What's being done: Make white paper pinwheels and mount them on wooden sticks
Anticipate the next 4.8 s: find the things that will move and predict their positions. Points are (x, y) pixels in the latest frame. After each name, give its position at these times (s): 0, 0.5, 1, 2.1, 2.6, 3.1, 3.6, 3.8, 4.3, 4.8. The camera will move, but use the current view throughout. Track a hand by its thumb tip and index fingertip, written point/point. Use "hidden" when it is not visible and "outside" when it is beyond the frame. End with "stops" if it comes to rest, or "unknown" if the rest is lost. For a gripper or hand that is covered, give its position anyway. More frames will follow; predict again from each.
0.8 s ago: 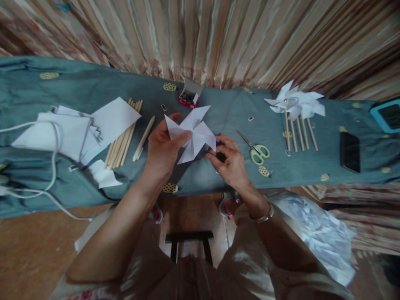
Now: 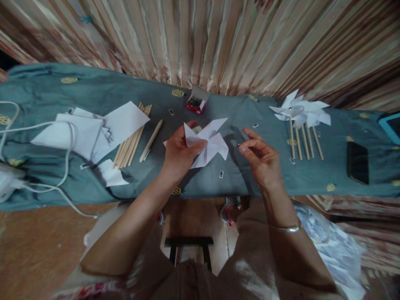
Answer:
white paper pinwheel: (206, 142) (219, 150) (219, 151) (215, 151) (218, 152) (221, 154) stops
metal thumbtack: (239, 145) (222, 154) (222, 154) (221, 152) (221, 152) (223, 155) stops
left hand: (208, 143)/(198, 127) (221, 152)/(214, 133) (223, 153)/(216, 134) (224, 155)/(214, 132) (224, 154)/(212, 133) (226, 156)/(219, 146) (224, 156)/(216, 156) stops
right hand: (237, 149)/(238, 151) (224, 156)/(225, 159) (224, 156)/(225, 159) (221, 155)/(223, 157) (221, 155)/(226, 141) (224, 157)/(226, 154) stops

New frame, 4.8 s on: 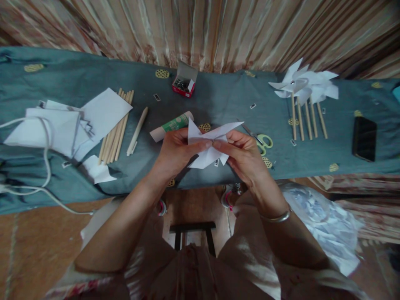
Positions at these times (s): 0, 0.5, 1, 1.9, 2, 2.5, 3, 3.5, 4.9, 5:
right hand: (213, 144)/(216, 141) (212, 145)/(215, 140) (213, 145)/(215, 139) (212, 147)/(217, 143) (213, 147)/(216, 144) (214, 144)/(222, 146) (212, 146)/(213, 147) (210, 147)/(212, 148) (211, 143)/(208, 138) (210, 142)/(208, 141)

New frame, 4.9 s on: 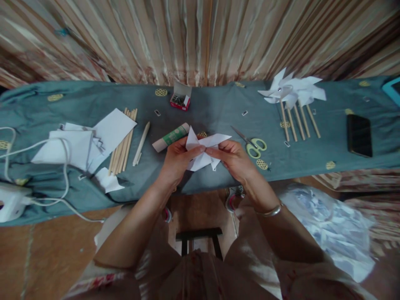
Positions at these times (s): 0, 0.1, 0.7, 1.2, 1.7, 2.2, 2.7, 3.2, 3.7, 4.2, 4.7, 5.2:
white paper pinwheel: (205, 149) (205, 148) (202, 148) (200, 148) (202, 149) (208, 145) (209, 145) (208, 145) (219, 143) (232, 175) (218, 183) (212, 182)
wooden stick: (130, 140) (130, 140) (130, 140) (130, 140) (130, 140) (130, 136) (131, 134) (132, 137) (137, 132) (205, 192) (206, 192) (208, 193)
left hand: (210, 148)/(203, 144) (210, 148)/(203, 143) (206, 146)/(201, 139) (204, 146)/(200, 140) (206, 148)/(201, 140) (141, 117)/(153, 123) (128, 143)/(127, 143) (132, 143)/(132, 143) (135, 142)/(134, 142) (208, 207)/(200, 209) (204, 204)/(203, 203) (201, 201)/(205, 204)
right hand: (205, 151)/(204, 147) (205, 150)/(203, 149) (202, 148)/(199, 144) (201, 149)/(198, 141) (202, 152)/(201, 146) (209, 146)/(208, 143) (210, 145)/(210, 143) (210, 146)/(213, 145) (221, 145)/(222, 142) (239, 177)/(236, 170) (222, 185)/(220, 183) (219, 179)/(215, 181)

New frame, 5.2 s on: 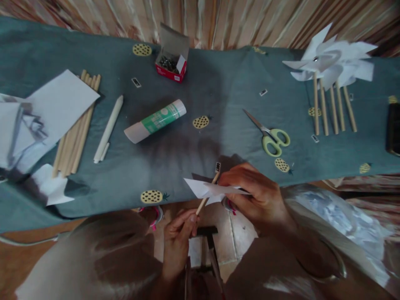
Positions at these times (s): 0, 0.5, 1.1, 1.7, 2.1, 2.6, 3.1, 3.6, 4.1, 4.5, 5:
white paper pinwheel: (214, 191) (213, 190) (212, 186) (211, 173) (210, 174) (212, 178) (210, 174) (210, 174) (209, 172) (208, 170) (214, 182)
wooden stick: (206, 199) (204, 201) (204, 201) (204, 214) (209, 227) (208, 234) (210, 232) (211, 231) (211, 227) (212, 227) (214, 241)
left hand: (196, 212)/(201, 213) (197, 212)/(200, 214) (199, 212)/(201, 215) (205, 221)/(203, 214) (215, 234)/(210, 218) (215, 237)/(208, 220) (217, 237)/(210, 220) (217, 233)/(210, 218) (218, 230)/(212, 218) (219, 230)/(213, 218) (223, 244)/(215, 227)
right hand: (224, 187)/(219, 189) (225, 186)/(218, 188) (219, 182)/(215, 181) (212, 177)/(215, 178) (209, 173)/(219, 172) (207, 180)/(218, 172) (208, 174)/(211, 162) (204, 175)/(209, 159) (207, 172)/(213, 165) (205, 171)/(211, 156) unknown

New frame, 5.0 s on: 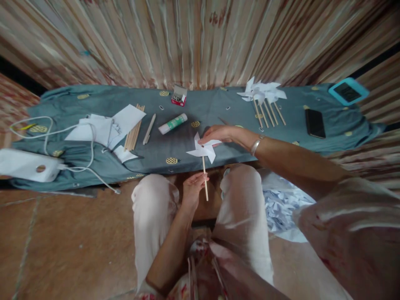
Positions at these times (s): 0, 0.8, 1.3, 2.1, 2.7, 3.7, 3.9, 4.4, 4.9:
white paper pinwheel: (202, 147) (221, 103) (212, 96) (212, 95) (209, 94) (205, 91) (205, 91) (207, 92) (210, 94)
metal thumbtack: (202, 147) (221, 102) (212, 94) (212, 94) (209, 92) (205, 91) (205, 92) (207, 92) (210, 94)
wooden stick: (204, 172) (218, 131) (210, 122) (209, 122) (207, 121) (205, 119) (206, 120) (206, 120) (208, 122)
left hand: (209, 175)/(206, 174) (224, 132)/(219, 135) (215, 125)/(210, 128) (214, 124)/(209, 126) (212, 122)/(207, 125) (210, 122)/(206, 125) (211, 121)/(206, 125) (211, 122)/(207, 125) (213, 125)/(209, 127)

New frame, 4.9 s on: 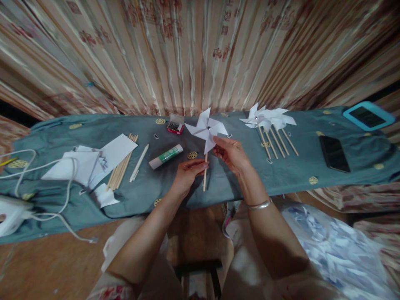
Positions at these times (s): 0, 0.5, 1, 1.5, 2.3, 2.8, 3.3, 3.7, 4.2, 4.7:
white paper pinwheel: (208, 128) (208, 128) (208, 130) (209, 131) (204, 127) (204, 127) (204, 128) (207, 130) (216, 136) (213, 134)
metal thumbtack: (209, 128) (208, 128) (208, 130) (210, 130) (205, 127) (204, 127) (205, 128) (208, 130) (216, 136) (213, 134)
wooden stick: (206, 159) (206, 159) (205, 161) (205, 161) (203, 158) (202, 157) (203, 158) (205, 161) (209, 167) (208, 165)
left hand: (212, 164)/(208, 163) (212, 164)/(207, 163) (211, 165)/(206, 164) (211, 165)/(206, 164) (209, 162)/(204, 162) (209, 162)/(204, 162) (209, 163)/(205, 162) (210, 166)/(207, 165) (216, 172)/(211, 171) (214, 169)/(210, 169)
right hand: (210, 138)/(215, 144) (210, 138)/(216, 144) (229, 129)/(230, 139) (224, 135)/(224, 140) (213, 139)/(216, 146) (205, 141)/(209, 148) (205, 140)/(209, 150) (232, 128)/(232, 135) (230, 129)/(230, 133) (227, 131)/(228, 137)

